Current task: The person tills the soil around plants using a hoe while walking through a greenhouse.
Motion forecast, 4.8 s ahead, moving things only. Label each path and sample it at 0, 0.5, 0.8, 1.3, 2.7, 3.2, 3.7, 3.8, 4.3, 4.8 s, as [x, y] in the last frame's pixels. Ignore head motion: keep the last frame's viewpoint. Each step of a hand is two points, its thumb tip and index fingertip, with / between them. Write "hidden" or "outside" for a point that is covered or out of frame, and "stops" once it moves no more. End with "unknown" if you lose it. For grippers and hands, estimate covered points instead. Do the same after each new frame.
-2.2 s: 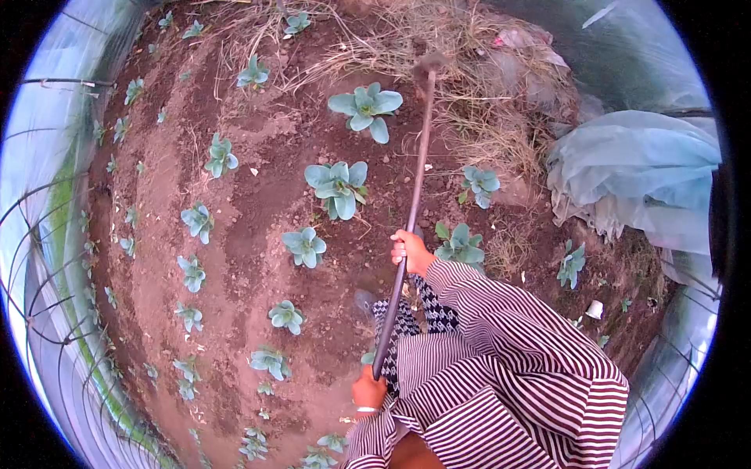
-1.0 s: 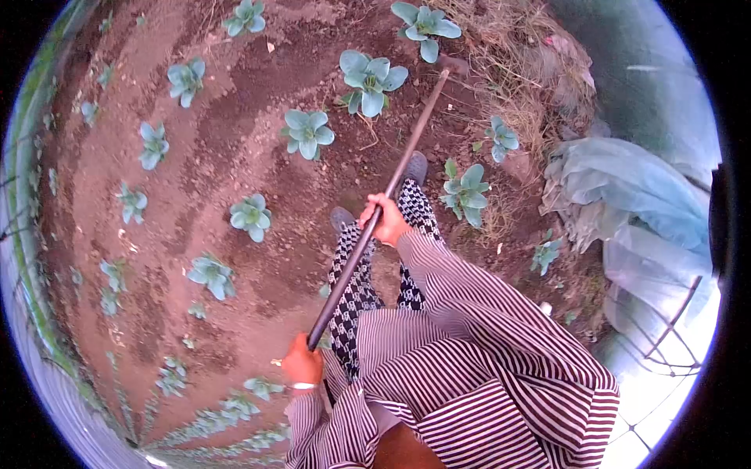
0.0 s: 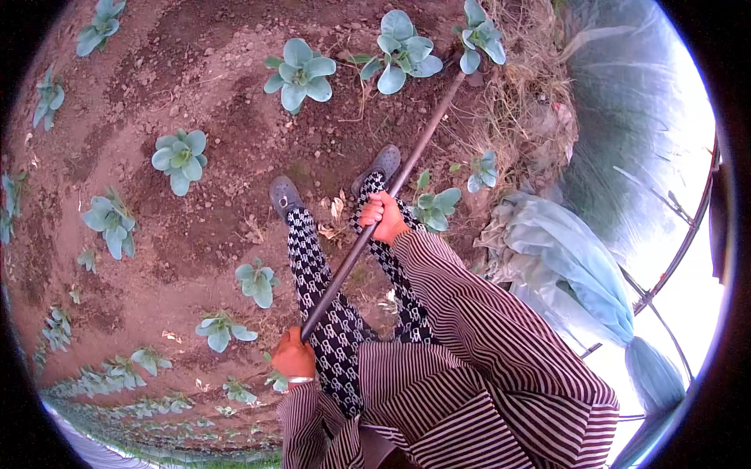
long-handled hoe: [393, 192] [392, 235] [406, 280] [389, 258] [278, 335] [348, 309] [403, 289] [403, 277] [346, 311] [211, 387]
left hand: [302, 342]/[296, 334] [281, 371]/[274, 363] [276, 411]/[266, 405] [328, 443]/[321, 437] outside/[191, 468] [181, 453]/[177, 447] [193, 464]/[181, 452] [189, 461]/[178, 452] [155, 467]/[140, 459] [137, 437]/[128, 432]
right hand: [373, 194]/[383, 206] [372, 230]/[382, 244] [377, 270]/[389, 281] [356, 300]/[363, 307] [234, 340]/[240, 349] [305, 305]/[308, 317] [363, 267]/[363, 288] [366, 260]/[364, 277] [305, 301]/[303, 308] [180, 346]/[193, 360]

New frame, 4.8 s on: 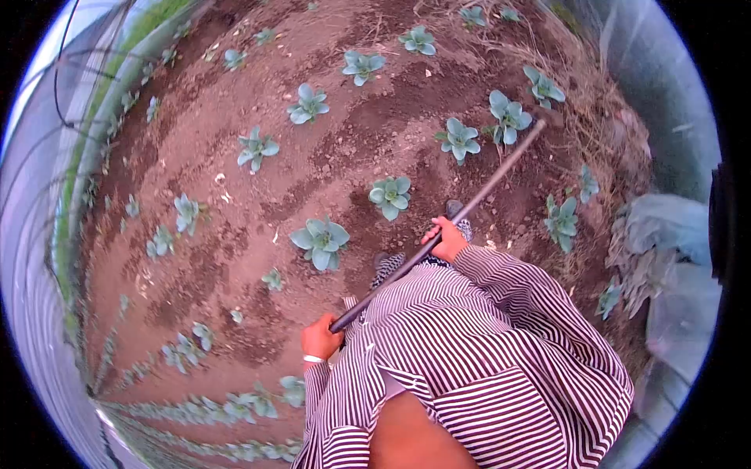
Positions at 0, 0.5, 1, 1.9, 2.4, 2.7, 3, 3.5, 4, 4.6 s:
long-handled hoe: [458, 218] [414, 175] [451, 148] [327, 61] [340, 43] [348, 33] [383, 35] outside [460, 10] [465, 14]
left hand: [338, 328]/[333, 321] [356, 322]/[347, 311] [442, 226]/[426, 213] [256, 50]/[253, 53] outside/[296, 3] [273, 0]/outside [247, 41]/[251, 36] [399, 32]/[393, 33] [406, 25]/[402, 28] [423, 36]/[420, 38]
right hand: [434, 218]/[440, 228] [395, 186]/[393, 188] [450, 148]/[447, 160] [360, 73]/[358, 76] [372, 47]/[372, 52] [359, 75]/[362, 74] [358, 57]/[358, 57] outside [447, 20]/[450, 22] [456, 26]/[459, 28]

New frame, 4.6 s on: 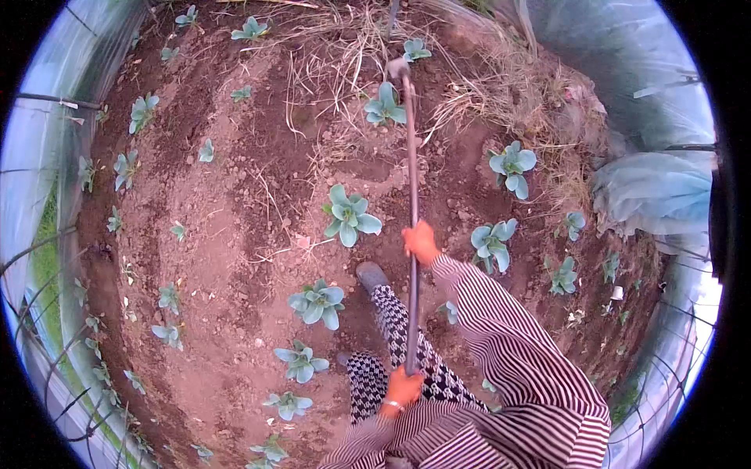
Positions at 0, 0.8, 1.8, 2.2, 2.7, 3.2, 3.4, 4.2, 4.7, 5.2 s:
long-handled hoe: [414, 206] [419, 234] [429, 263] [355, 281] [333, 340] [348, 348] [331, 344] [319, 428] [312, 408] [299, 431]
left hand: [421, 375]/[418, 376] [381, 399]/[373, 386] [361, 421]/[357, 418] [382, 426]/[380, 425] [351, 455]/[347, 451] [353, 462]/[345, 456] [342, 465]/[335, 461] outside outside outside
right hand: [408, 232]/[413, 232] [399, 258]/[404, 262] [386, 324]/[399, 326] [347, 296]/[351, 300] [324, 362]/[327, 362] [340, 359]/[344, 363] [320, 378]/[325, 377] [313, 436]/[316, 437] [310, 399]/[312, 402] [294, 459]/[298, 458]

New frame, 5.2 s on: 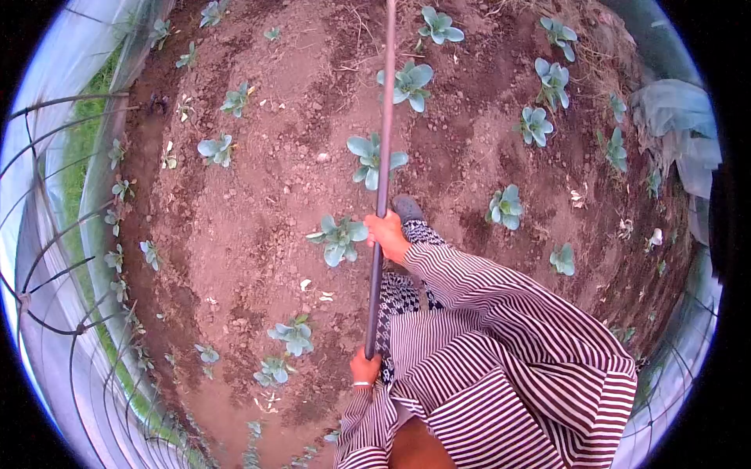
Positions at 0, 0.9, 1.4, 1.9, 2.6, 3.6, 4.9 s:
long-handled hoe: [385, 164] [330, 273] [353, 283] [362, 262] [323, 316] [329, 350] [296, 367]
left hand: [377, 356]/[370, 351] [338, 394]/[335, 391] [344, 407]/[342, 402] [358, 373]/[355, 366] [337, 407]/[332, 401] [333, 433]/[330, 425] [319, 431]/[317, 426]
right hand: [367, 219]/[373, 219] [321, 296]/[324, 301] [346, 298]/[349, 301] [359, 259]/[362, 263] [320, 326]/[323, 330] [328, 355]/[330, 360] [295, 375]/[296, 377]

